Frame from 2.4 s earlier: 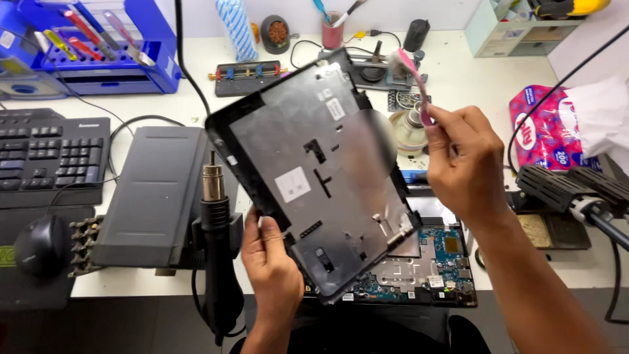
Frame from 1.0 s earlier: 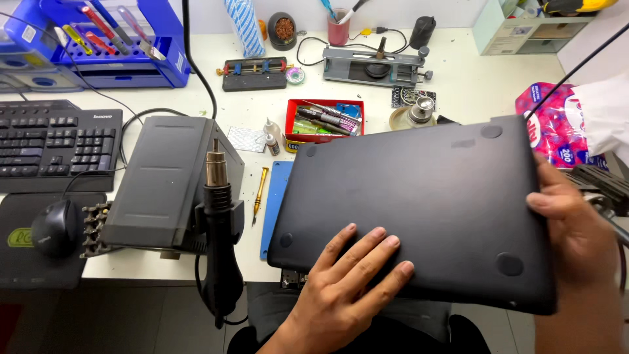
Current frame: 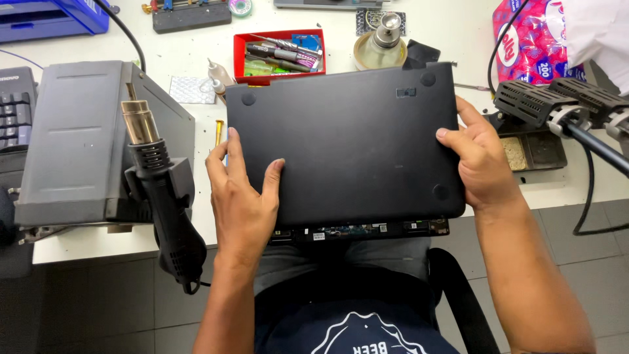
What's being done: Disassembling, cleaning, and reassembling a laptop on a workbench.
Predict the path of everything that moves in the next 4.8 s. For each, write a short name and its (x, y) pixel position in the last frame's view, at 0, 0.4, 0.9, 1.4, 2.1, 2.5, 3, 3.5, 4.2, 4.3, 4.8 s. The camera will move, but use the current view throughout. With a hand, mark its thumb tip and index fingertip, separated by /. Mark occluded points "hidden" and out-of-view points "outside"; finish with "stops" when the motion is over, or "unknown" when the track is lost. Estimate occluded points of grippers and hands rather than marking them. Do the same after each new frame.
black laptop bottom cover: (346, 149) (401, 101) (350, 105) (340, 154) (346, 167) (350, 179) (349, 183) (349, 187) (349, 186) stops
left hand: (279, 162)/(232, 133) (314, 134)/(221, 67) (255, 133)/(254, 150) (336, 236)/(333, 222) (258, 212)/(238, 187) (270, 211)/(248, 195) (274, 211)/(251, 195) (274, 211)/(253, 196) (273, 206)/(253, 191) (272, 206)/(254, 191) (275, 208)/(251, 187)
right hand: (437, 132)/(433, 94) (512, 36)/outside (468, 77)/(507, 21) (414, 96)/(404, 112) (425, 135)/(434, 114) (421, 151)/(440, 136) (418, 157)/(437, 143) (416, 159)/(436, 146) (415, 159)/(435, 146) (415, 159)/(435, 145) (413, 167)/(436, 141)

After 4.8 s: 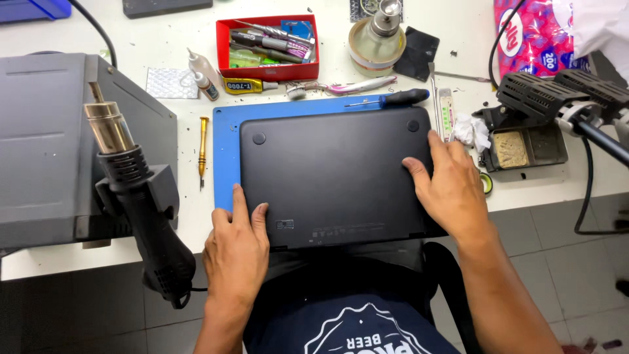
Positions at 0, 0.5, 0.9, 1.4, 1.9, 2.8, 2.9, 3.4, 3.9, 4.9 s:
black laptop bottom cover: (339, 179) (348, 181) (358, 175) (361, 170) (337, 191) (334, 195) (335, 196) (336, 195) (331, 191) (324, 188)
laptop body with motherboard: (339, 181) (348, 184) (358, 177) (360, 173) (336, 193) (334, 197) (336, 198) (336, 197) (331, 192) (324, 190)
left hand: (264, 209)/(237, 187) (264, 199)/(239, 189) (254, 172)/(248, 203) (251, 109)/(245, 127) (243, 126)/(232, 132) (261, 116)/(260, 144) (260, 117)/(258, 142) (252, 114)/(254, 140) (294, 151)/(283, 140) (355, 253)/(365, 212)
right hand: (408, 161)/(431, 133) (409, 153)/(449, 110) (427, 138)/(443, 125) (428, 120)/(446, 129) (394, 141)/(429, 118) (269, 114)/(292, 140) (274, 117)/(294, 138) (357, 89)/(372, 127) (349, 100)/(371, 115) (371, 257)/(360, 203)

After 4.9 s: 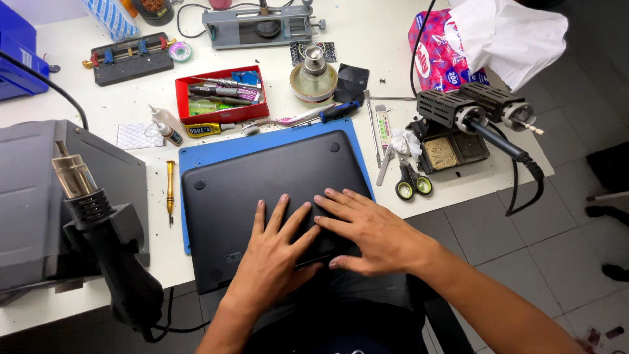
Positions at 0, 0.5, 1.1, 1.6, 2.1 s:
black laptop bottom cover: (280, 208) (279, 206) (277, 201) (278, 201) (272, 196)
laptop body with motherboard: (280, 210) (279, 208) (278, 203) (279, 203) (273, 198)
left hand: (318, 265)/(319, 225) (314, 255)/(318, 229) (287, 261)/(274, 231) (273, 268)/(254, 228) (256, 258)/(256, 221)
right hand: (331, 266)/(314, 218) (336, 236)/(319, 229) (325, 244)/(314, 226) (313, 255)/(291, 209) (302, 251)/(290, 222)

